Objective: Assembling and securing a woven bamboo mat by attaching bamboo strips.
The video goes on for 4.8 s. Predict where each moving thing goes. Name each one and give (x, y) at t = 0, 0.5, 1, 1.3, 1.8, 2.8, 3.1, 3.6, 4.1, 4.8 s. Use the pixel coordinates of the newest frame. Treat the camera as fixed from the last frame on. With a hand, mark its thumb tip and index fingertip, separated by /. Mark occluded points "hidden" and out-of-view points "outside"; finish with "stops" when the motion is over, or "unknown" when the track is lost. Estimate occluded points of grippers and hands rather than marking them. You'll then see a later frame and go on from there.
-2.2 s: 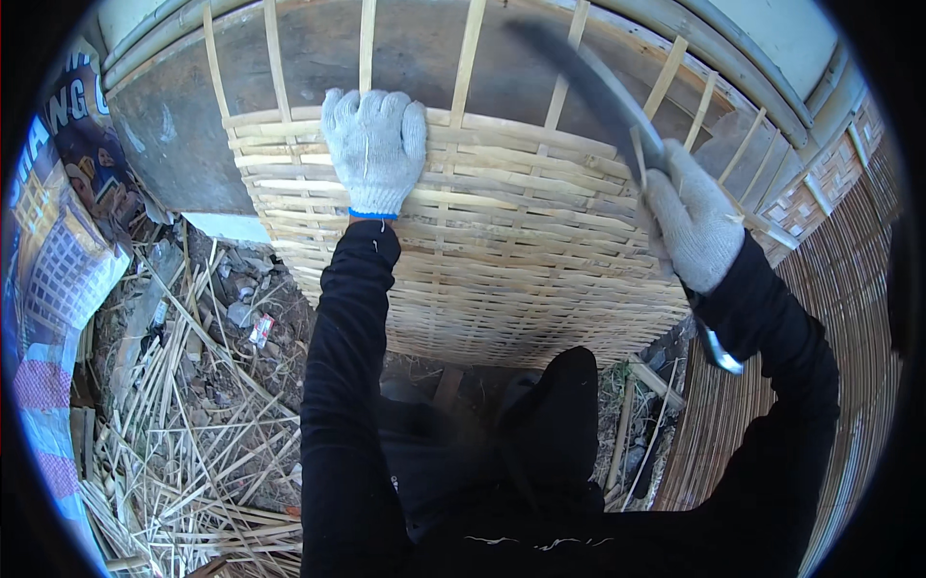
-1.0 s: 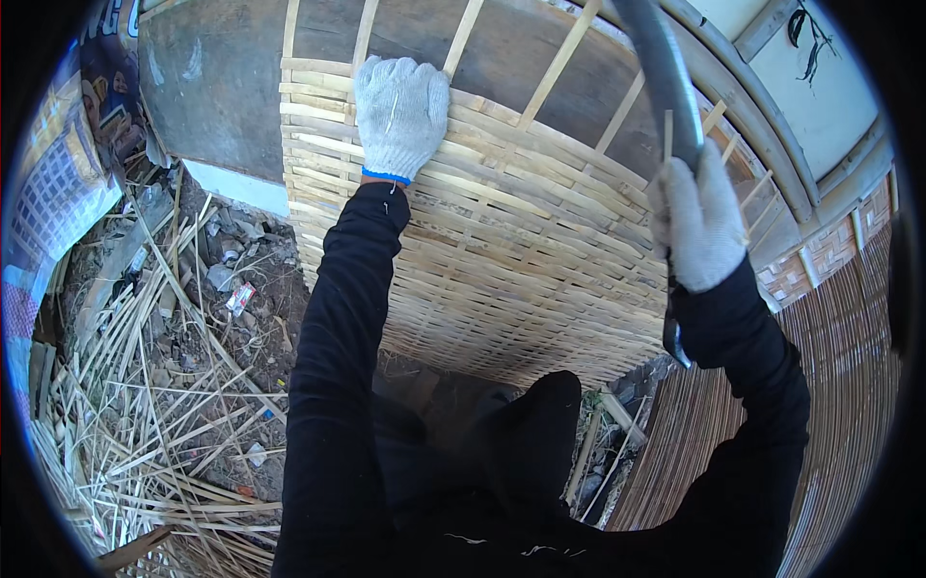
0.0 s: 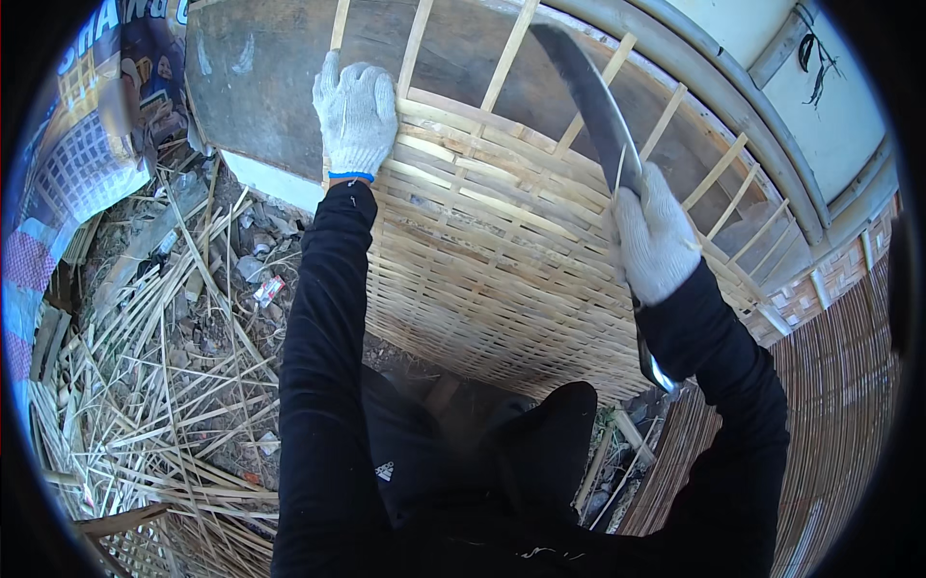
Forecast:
machete with a curved steel blade: (613, 152) (506, 146) (662, 289) (789, 314) (801, 320) (798, 370) (679, 455) (622, 487) (566, 484) (536, 490)
woven bamboo mat: (514, 246) (508, 263) (561, 266) (560, 275) (558, 288) (562, 290) (557, 268) (576, 280) (695, 368) (674, 340)
left hand: (384, 81)/(382, 76) (377, 83)/(377, 81) (369, 83)/(365, 81) (350, 79)/(344, 74) (335, 77)/(323, 67) (330, 77)/(312, 65) (332, 76)/(316, 60) (364, 83)/(350, 62) (749, 335)/(764, 323) (767, 351)/(765, 336)
right hand: (617, 198)/(616, 187) (538, 175)/(543, 163) (621, 330)/(624, 290) (759, 349)/(782, 300) (785, 346)/(798, 301) (769, 389)/(792, 363) (626, 465)/(640, 447) (576, 479)/(576, 474) (532, 486)/(542, 487) (755, 392)/(758, 385)

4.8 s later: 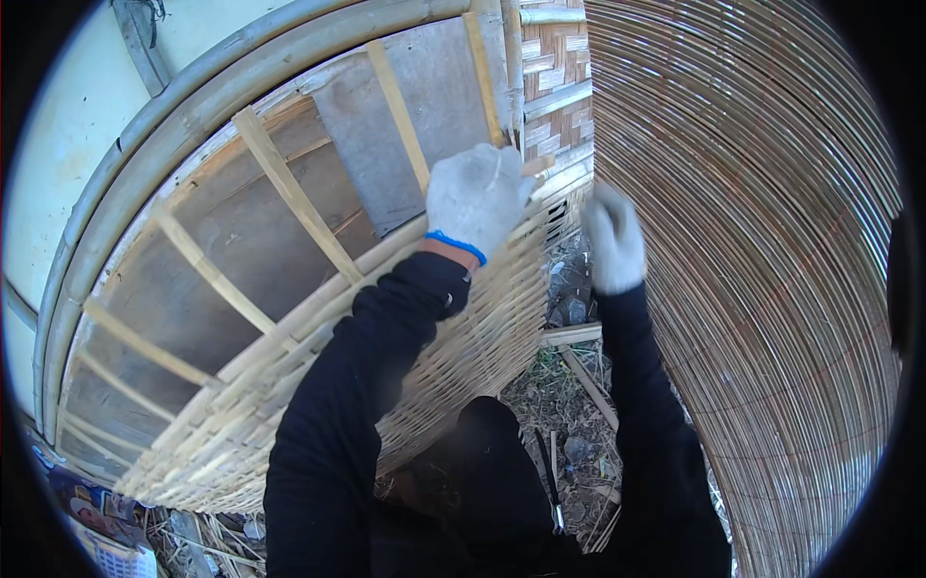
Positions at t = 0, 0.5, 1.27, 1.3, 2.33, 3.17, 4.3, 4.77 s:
machete with a curved steel blade: (550, 477) (550, 477) (550, 477) (550, 477) (550, 477) (550, 477) (564, 474) (548, 458)
woven bamboo mat: (383, 368) (339, 425) (350, 415) (354, 414) (381, 403) (389, 380) (412, 346) (384, 341)
left hand: (530, 180)/(505, 175) (572, 227)/(547, 210) (603, 235)/(563, 221) (604, 236)/(564, 221) (601, 197)/(542, 202) (553, 122)/(538, 88) (358, 325)/(328, 294) (329, 327)/(296, 293)
right hand: (592, 216)/(593, 198) outside/(571, 19) (758, 73)/(734, 151) (763, 78)/(735, 155) (773, 127)/(738, 190) (516, 15)/(525, 15) (580, 446)/(589, 443) (552, 470)/(565, 472)

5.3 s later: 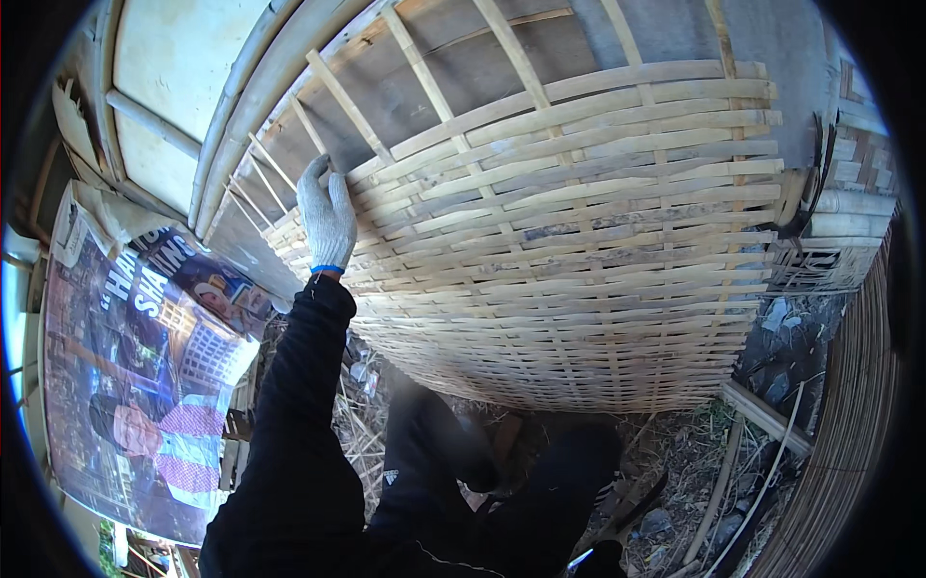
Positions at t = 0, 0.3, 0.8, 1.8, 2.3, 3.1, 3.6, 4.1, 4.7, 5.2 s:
machete with a curved steel blade: (634, 516) (677, 525) (614, 313) (236, 186) (311, 70) (218, 75) (323, 152) (271, 134) (282, 201) (283, 194)
woven bamboo mat: (499, 246) (514, 266) (443, 264) (404, 272) (411, 268) (408, 262) (406, 262) (383, 263) (356, 264) (358, 275)
left hand: (341, 173)/(329, 156) (369, 166)/(363, 152) (399, 171)/(375, 168) (404, 169)/(383, 170) (402, 172)/(381, 171) (407, 173)/(386, 170) (409, 173)/(388, 170) (398, 176)/(378, 164) (296, 184)/(286, 182) (339, 198)/(327, 196)
right hand: (614, 518)/(627, 517) (655, 530)/(671, 529) (637, 385)/(660, 352) (615, 117)/(647, 102) (747, 116)/(761, 99) (708, 22)/(729, 38) (513, 158)/(537, 144) (428, 150)/(447, 154) (451, 203)/(470, 185) (405, 197)/(420, 183)

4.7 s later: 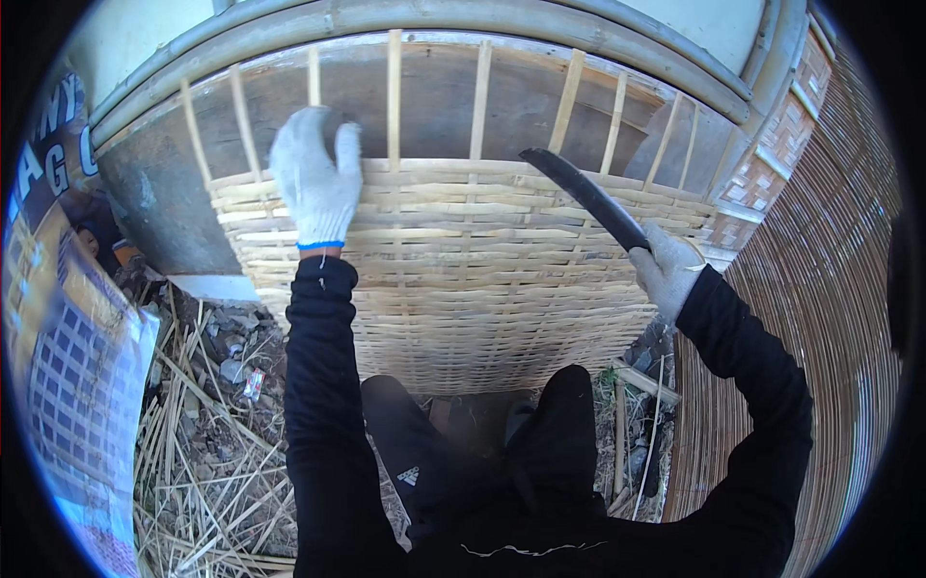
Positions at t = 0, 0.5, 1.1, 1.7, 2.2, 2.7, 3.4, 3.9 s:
machete with a curved steel blade: (619, 225) (536, 175) (509, 454) (493, 447) (711, 292) (704, 276) (624, 398) (596, 474)
woven bamboo mat: (456, 267) (448, 277) (495, 285) (535, 270) (533, 273) (518, 272) (504, 268) (480, 264)
left hand: (356, 134)/(329, 123) (389, 172)/(357, 161) (369, 169)/(340, 147) (503, 203)/(502, 161) (519, 192)/(504, 148) (517, 192)/(498, 152) (506, 209)/(489, 164) (484, 332)/(477, 292)
right hand: (635, 252)/(639, 242) (552, 219)/(555, 207) (502, 465)/(501, 465) (488, 457)/(486, 458) (705, 295)/(701, 297) (696, 276)/(695, 279) (621, 405)/(618, 406) (587, 480)/(589, 481)

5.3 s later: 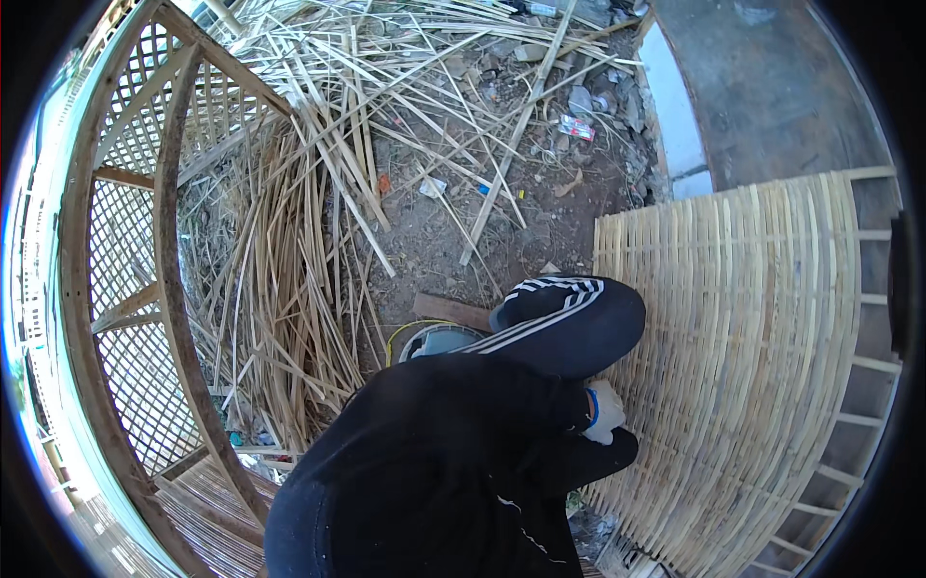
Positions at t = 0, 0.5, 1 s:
left hand: (604, 440)/(602, 422) (609, 457)/(609, 442) (629, 454)/(627, 442)

